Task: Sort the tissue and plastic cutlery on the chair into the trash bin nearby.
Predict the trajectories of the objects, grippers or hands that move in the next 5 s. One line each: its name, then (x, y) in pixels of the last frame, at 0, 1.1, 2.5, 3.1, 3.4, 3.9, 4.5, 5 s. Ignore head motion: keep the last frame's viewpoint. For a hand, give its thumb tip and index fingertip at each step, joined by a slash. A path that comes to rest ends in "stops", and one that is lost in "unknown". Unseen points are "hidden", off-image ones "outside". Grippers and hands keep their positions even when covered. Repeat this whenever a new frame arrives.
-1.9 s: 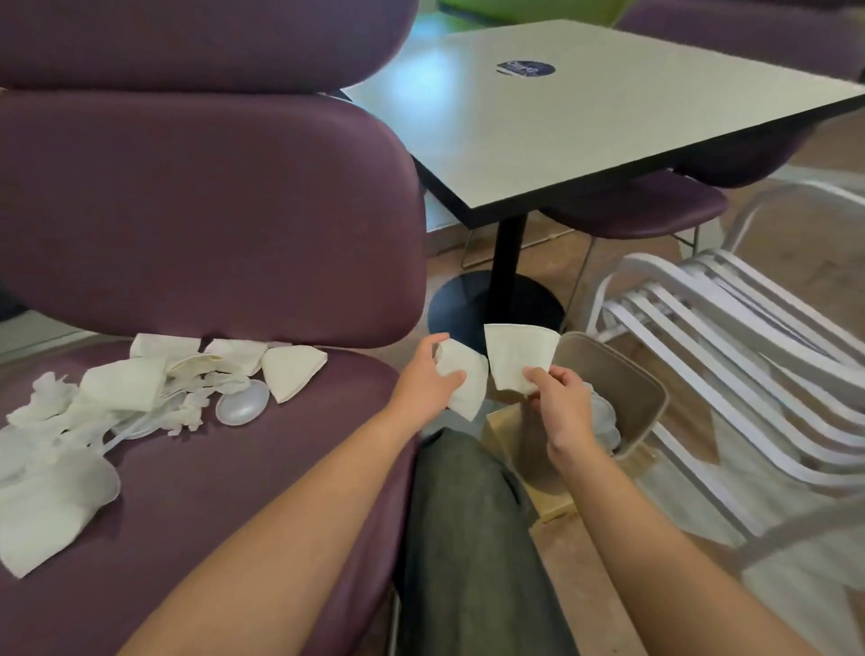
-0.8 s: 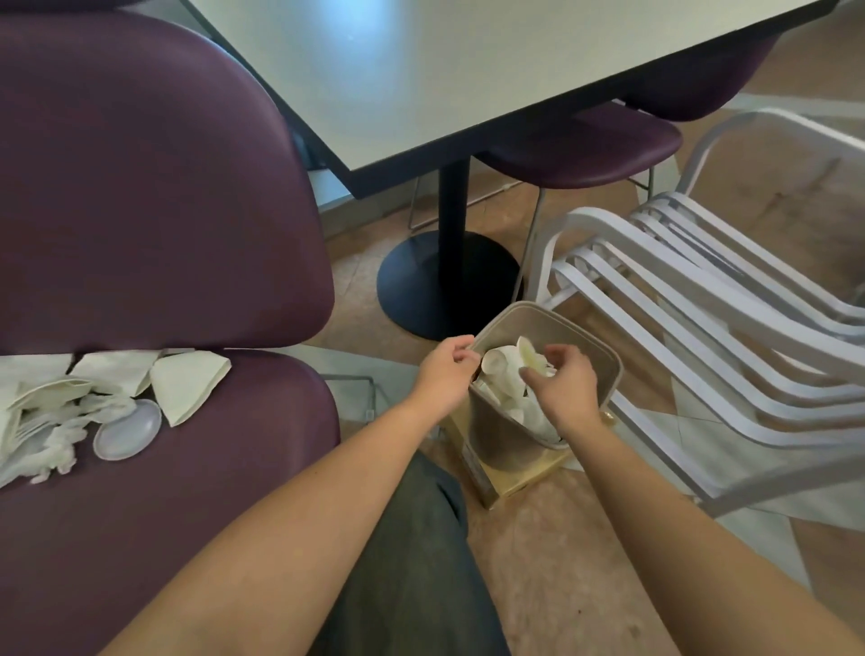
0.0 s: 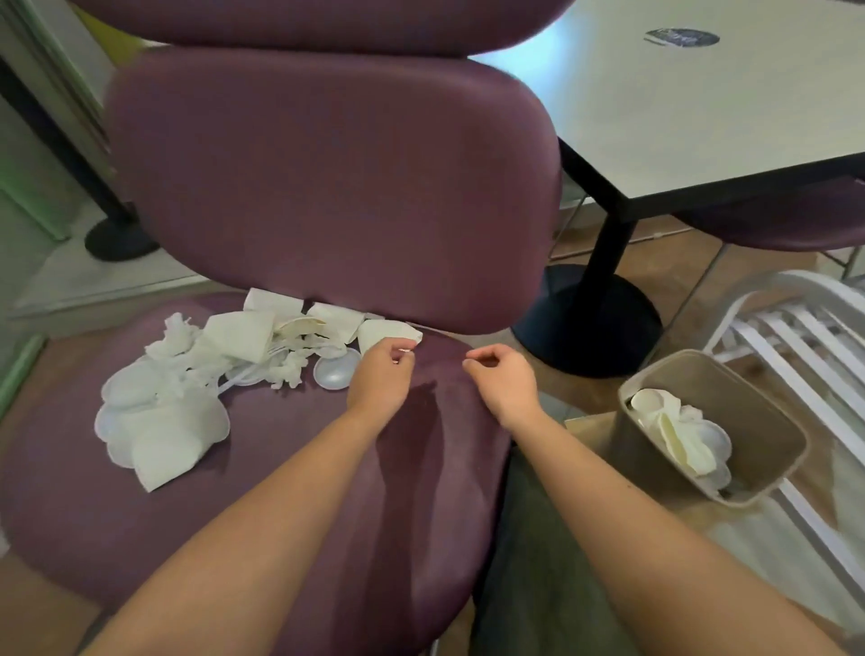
flattened white paper cup: (387, 334) (400, 340) (685, 411) (685, 411) (685, 411) (685, 411) hidden hidden
round translucent plastic lid: (337, 368) (336, 376) (652, 397) (704, 468) (704, 468) (704, 468) hidden hidden
left hand: (408, 352)/(413, 343) (351, 384)/(290, 335) (653, 392)/(647, 367) (641, 388)/(645, 373) (563, 366)/(574, 356) (360, 369)/(370, 356) (279, 393)/(286, 376) (274, 357)/(289, 363)
right hand: (471, 362)/(470, 357) (400, 345)/(419, 339) (712, 402)/(702, 406) (700, 427)/(714, 415) (616, 388)/(616, 373) (412, 372)/(405, 363) (323, 369)/(328, 343) (305, 385)/(300, 383)

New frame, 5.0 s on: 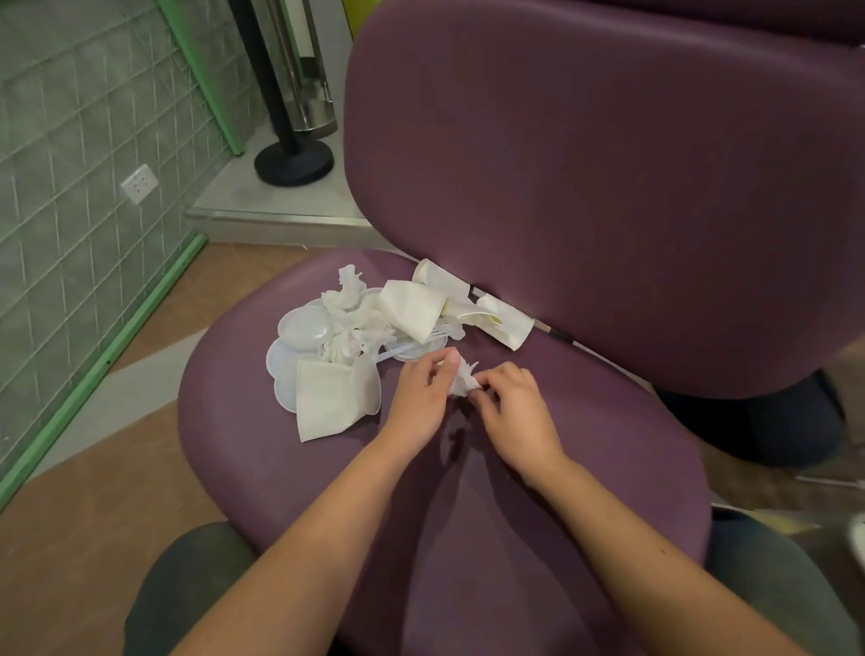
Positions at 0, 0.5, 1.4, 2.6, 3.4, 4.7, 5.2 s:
crumpled white tissue wad: (462, 379) (443, 419) (443, 419) (334, 333) (326, 339) (322, 325) (366, 327)
left hand: (456, 350)/(464, 359) (439, 390)/(445, 386) (429, 418)/(450, 396) (294, 315)/(316, 300) (322, 302)/(352, 302) (303, 328)/(316, 311) (360, 308)/(382, 326)
right hand: (475, 389)/(469, 384) (446, 400)/(439, 396) (452, 416)/(448, 393) (371, 320)/(364, 302) (328, 326)/(326, 321) (355, 316)/(359, 316) (394, 315)/(396, 311)

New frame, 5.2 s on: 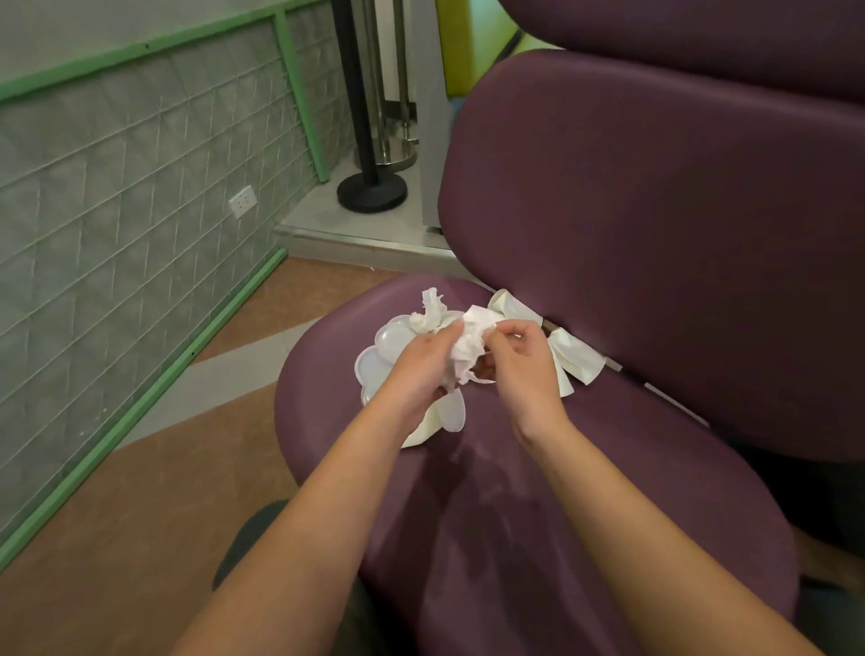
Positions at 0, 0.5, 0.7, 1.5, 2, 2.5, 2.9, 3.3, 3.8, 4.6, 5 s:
crumpled white tissue wad: (470, 342) (605, 382) (755, 444) outside outside outside stops
flattened white paper cup: (424, 427) (424, 427) (424, 427) (424, 427) (424, 427) (424, 427) (424, 427) (424, 427) (420, 406) (456, 419) (694, 446)
round translucent plastic lid: (451, 408) (451, 408) (451, 408) (451, 408) (451, 408) (451, 408) (451, 408) (451, 406) (451, 402) (525, 427) (788, 484)
left hand: (460, 326)/(478, 344) (594, 362)/(616, 349) (745, 407)/(767, 418) outside outside outside (701, 430)/(716, 426) (498, 404)/(519, 395) (435, 427)/(409, 373) (448, 395)/(446, 371) (681, 467)/(668, 389)
right hand: (491, 335)/(493, 332) (594, 400)/(596, 383) (737, 442)/(750, 424) outside outside outside (776, 471)/(759, 455) (592, 443)/(576, 434) (452, 427)/(460, 396) (548, 436)/(539, 422) (813, 510)/(849, 484)

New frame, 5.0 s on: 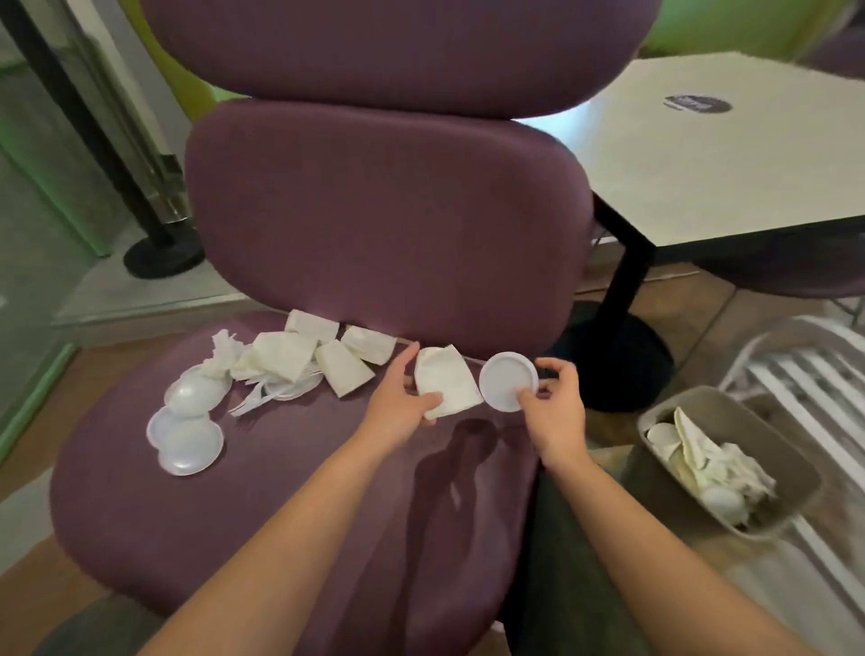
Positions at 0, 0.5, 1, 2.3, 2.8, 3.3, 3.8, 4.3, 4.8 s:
flattened white paper cup: (446, 380) (648, 407) (729, 436) hidden hidden hidden hidden hidden (796, 470)
round translucent plastic lid: (508, 381) (731, 426) (749, 507) hidden hidden hidden hidden hidden hidden
round translucent plastic lid: (191, 445) (191, 445) (191, 445) (191, 445) (211, 433) (159, 440) (162, 445) (319, 385) (551, 383)
round translucent plastic lid: (197, 391) (197, 391) (197, 391) (197, 391) (197, 391) (203, 383) (210, 402) (369, 379) (592, 389)
left hand: (438, 399)/(419, 345) (632, 420)/(625, 370) (698, 443)/(690, 400) (286, 426)/(298, 407) (221, 445)/(181, 414) (152, 441)/(133, 423) (156, 441)/(130, 439) (316, 388)/(303, 356) (542, 385)/(541, 350)
right hand: (523, 392)/(535, 365) (754, 433)/(774, 418) (759, 443)/(762, 437) (345, 418)/(338, 404) (262, 411)/(254, 405) (193, 399)/(208, 375) (219, 398)/(205, 378) (383, 370)/(385, 345) (610, 385)/(614, 368)

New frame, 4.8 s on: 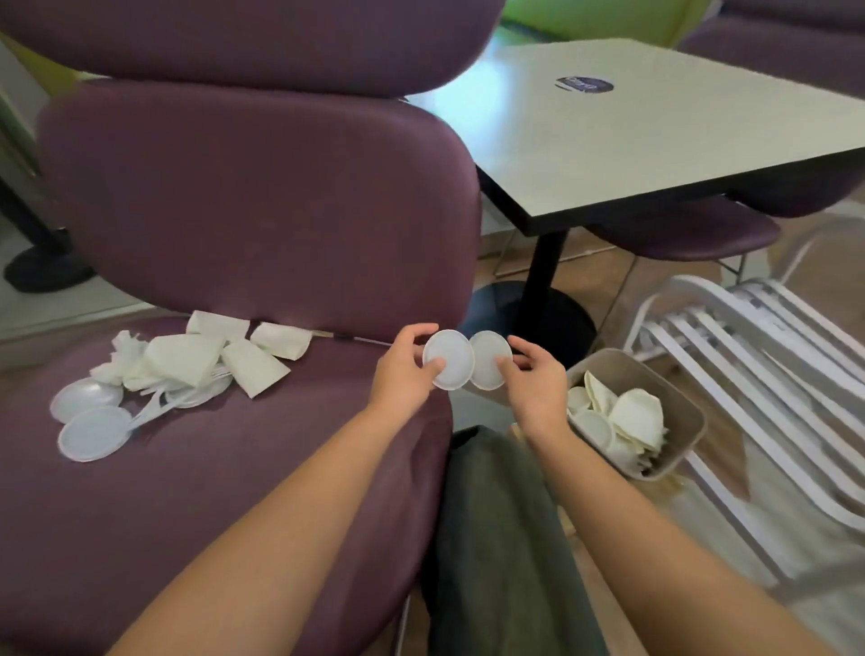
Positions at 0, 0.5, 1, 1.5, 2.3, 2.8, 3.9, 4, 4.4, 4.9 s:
round translucent plastic lid: (449, 358) (570, 375) (624, 396) hidden hidden hidden hidden hidden hidden hidden
round translucent plastic lid: (488, 360) (647, 400) hidden hidden hidden hidden hidden hidden hidden hidden
round translucent plastic lid: (95, 433) (95, 433) (95, 433) (95, 433) (95, 433) (121, 423) (50, 455) (42, 460) (57, 429) (302, 366)
round translucent plastic lid: (84, 399) (84, 399) (84, 399) (84, 399) (84, 399) (84, 399) (100, 407) (91, 408) (121, 369) (364, 340)
left hand: (441, 361)/(437, 328) (554, 372)/(555, 347) (587, 385)/(587, 365) (499, 359)/(503, 347) (165, 397)/(170, 376) (106, 437)/(74, 412) (55, 454)/(8, 438) (31, 463)/outside (49, 430)/(16, 398) (303, 362)/(283, 331)
right hand: (503, 354)/(507, 338) (639, 392)/(644, 389) (640, 393)/(635, 382) (541, 368)/(544, 352) (235, 381)/(237, 363) (148, 411)/(140, 401) (92, 389)/(66, 385) (71, 398)/(61, 394) (120, 359)/(125, 349) (369, 343)/(373, 339)

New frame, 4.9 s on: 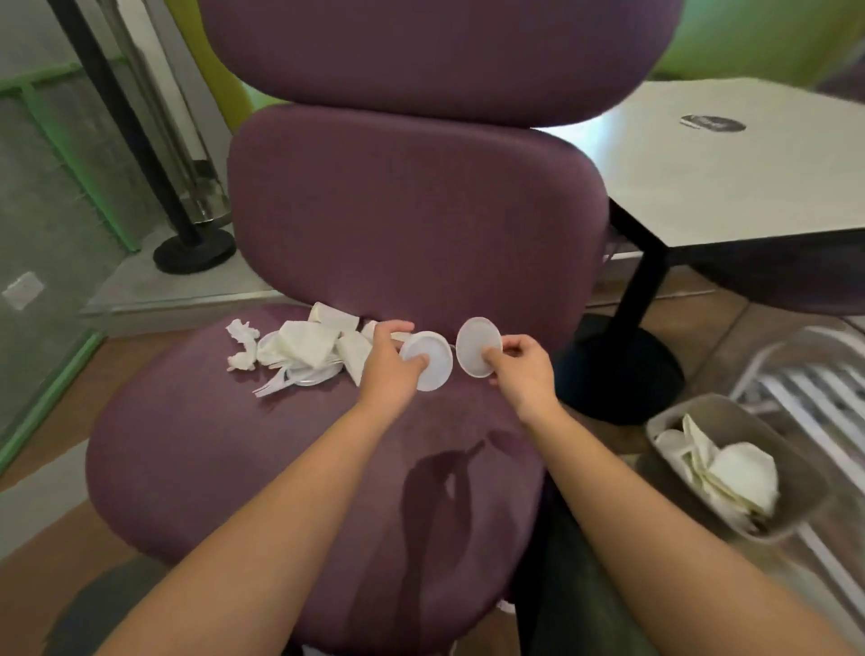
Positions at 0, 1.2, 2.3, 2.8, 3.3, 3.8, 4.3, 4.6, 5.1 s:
round translucent plastic lid: (426, 361) (739, 443) (718, 482) (718, 482) (718, 482) (718, 482) (718, 482) (718, 482) hidden
white plastic fork: (274, 381) (274, 381) (274, 381) (274, 381) (287, 377) (292, 400) (325, 409) (427, 373) (634, 404)
white plastic fork: (281, 387) (281, 387) (281, 387) (281, 387) (312, 380) (323, 407) (392, 384) (484, 375) (677, 414)
left hand: (423, 358)/(409, 328) (704, 434)/(694, 420) (430, 360)/(435, 351) (298, 382)/(290, 365) (289, 384)/(275, 370) (291, 405)/(287, 402) (325, 415)/(317, 406) (431, 398)/(429, 386) (627, 424)/(633, 411)
right hand: (485, 350)/(490, 346) (750, 453)/(756, 446) (473, 375)/(468, 365) (362, 382)/(352, 375) (336, 374)/(329, 361) (336, 391)/(338, 390) (416, 395)/(401, 389) (483, 387)/(489, 388) (669, 429)/(675, 428)

